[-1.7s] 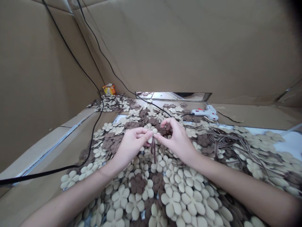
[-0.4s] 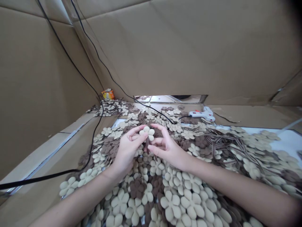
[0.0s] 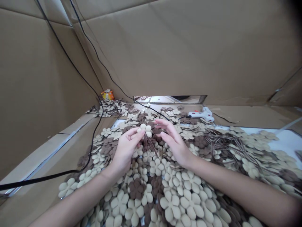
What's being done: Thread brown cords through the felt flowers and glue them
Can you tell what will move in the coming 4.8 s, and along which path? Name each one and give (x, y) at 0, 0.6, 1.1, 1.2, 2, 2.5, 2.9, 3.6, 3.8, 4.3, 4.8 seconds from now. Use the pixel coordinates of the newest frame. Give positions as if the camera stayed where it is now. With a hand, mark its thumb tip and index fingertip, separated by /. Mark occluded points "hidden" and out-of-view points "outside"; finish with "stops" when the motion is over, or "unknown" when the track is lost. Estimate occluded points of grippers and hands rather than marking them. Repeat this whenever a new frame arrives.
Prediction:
cream felt flower with brown cord: (145, 131) (148, 133) (142, 127) (144, 128) (145, 130) (145, 130) (137, 127) (135, 128) (142, 131) (145, 135) (139, 131)
left hand: (146, 131)/(146, 131) (147, 131)/(148, 135) (142, 126)/(142, 133) (146, 129)/(145, 132) (147, 131)/(148, 134) (147, 132)/(145, 136) (143, 127)/(140, 133) (142, 129)/(135, 115) (146, 132)/(141, 120) (149, 135)/(149, 127) (146, 129)/(146, 124)
right hand: (161, 133)/(156, 122) (156, 158)/(154, 163) (160, 134)/(157, 139) (158, 135)/(154, 133) (155, 138)/(155, 142) (151, 143)/(151, 142) (162, 131)/(157, 133) (169, 133)/(169, 137) (168, 134)/(169, 137) (168, 135)/(169, 136) (162, 131)/(163, 131)

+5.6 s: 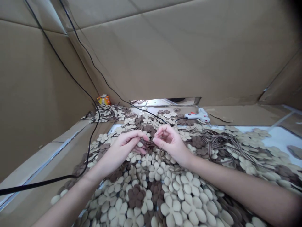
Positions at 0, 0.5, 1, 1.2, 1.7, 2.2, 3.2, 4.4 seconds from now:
cream felt flower with brown cord: (143, 138) (141, 139) (144, 136) (140, 135) (110, 161) outside (130, 133) (131, 135)
left hand: (144, 136)/(148, 141) (150, 145)/(150, 149) (147, 142)/(149, 145) (144, 136)/(143, 139) unknown
right hand: (154, 140)/(158, 136) (152, 146)/(153, 137) (152, 145)/(153, 137) (153, 141)/(153, 136) (157, 136)/(154, 137) (154, 140)/(152, 143) (156, 137)/(150, 141) (156, 140)/(148, 155)

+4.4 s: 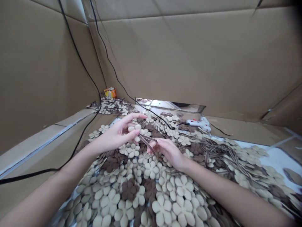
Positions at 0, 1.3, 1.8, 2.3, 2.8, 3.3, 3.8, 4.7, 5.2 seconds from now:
cream felt flower with brown cord: (135, 130) (134, 129) (135, 131) (139, 132) (138, 130) (129, 123) (145, 172) (103, 98) hidden
left hand: (142, 130)/(146, 118) (141, 130)/(146, 120) (141, 130)/(148, 121) (143, 133)/(149, 125) (142, 129)/(147, 121) (135, 122)/(138, 116) (154, 170)/(164, 171) (112, 99)/(110, 97) (133, 114)/(132, 111)
right hand: (157, 139)/(148, 151) (150, 151)/(148, 160) (154, 144)/(149, 158) (157, 138)/(147, 136) (152, 150)/(148, 127) (151, 151)/(151, 123) (147, 160)/(145, 131) (147, 157)/(139, 139) (147, 160)/(137, 146)

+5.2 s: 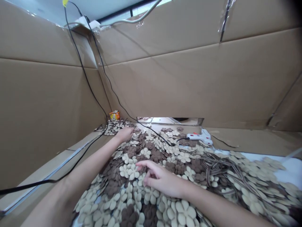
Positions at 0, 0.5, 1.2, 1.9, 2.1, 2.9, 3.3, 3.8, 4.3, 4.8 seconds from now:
left hand: (134, 133)/(134, 130) (141, 130)/(141, 127) (141, 123)/(141, 122) (143, 129)/(144, 129) (139, 127)/(139, 126) (128, 132)/(129, 130) (131, 131)/(131, 129) (124, 124)/(122, 121) (133, 127)/(133, 124) (150, 129)/(151, 126)
right hand: (145, 181)/(136, 166) (145, 180)/(136, 167) (145, 181)/(135, 170) (145, 185)/(134, 181) (145, 184)/(134, 182) (145, 185)/(134, 185) (145, 186)/(134, 184) stops

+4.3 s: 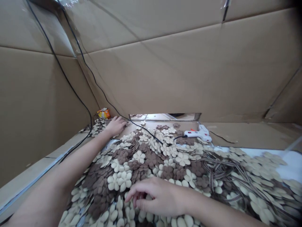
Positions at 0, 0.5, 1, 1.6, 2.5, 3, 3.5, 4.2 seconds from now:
left hand: (125, 126)/(125, 123) (144, 128)/(146, 124) unknown

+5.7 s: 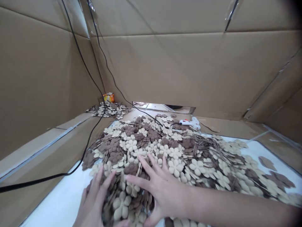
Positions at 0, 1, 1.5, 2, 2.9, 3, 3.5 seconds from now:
bunch of cream and brown felt flowers: (126, 199) (137, 175) (161, 143) (253, 86) (228, 123) stops
right hand: outside/(127, 178) (141, 200)/(130, 163) (173, 148)/(163, 118) (250, 94)/(276, 66) (251, 140)/(240, 130) (250, 148)/(239, 138) (215, 132)/(209, 127)

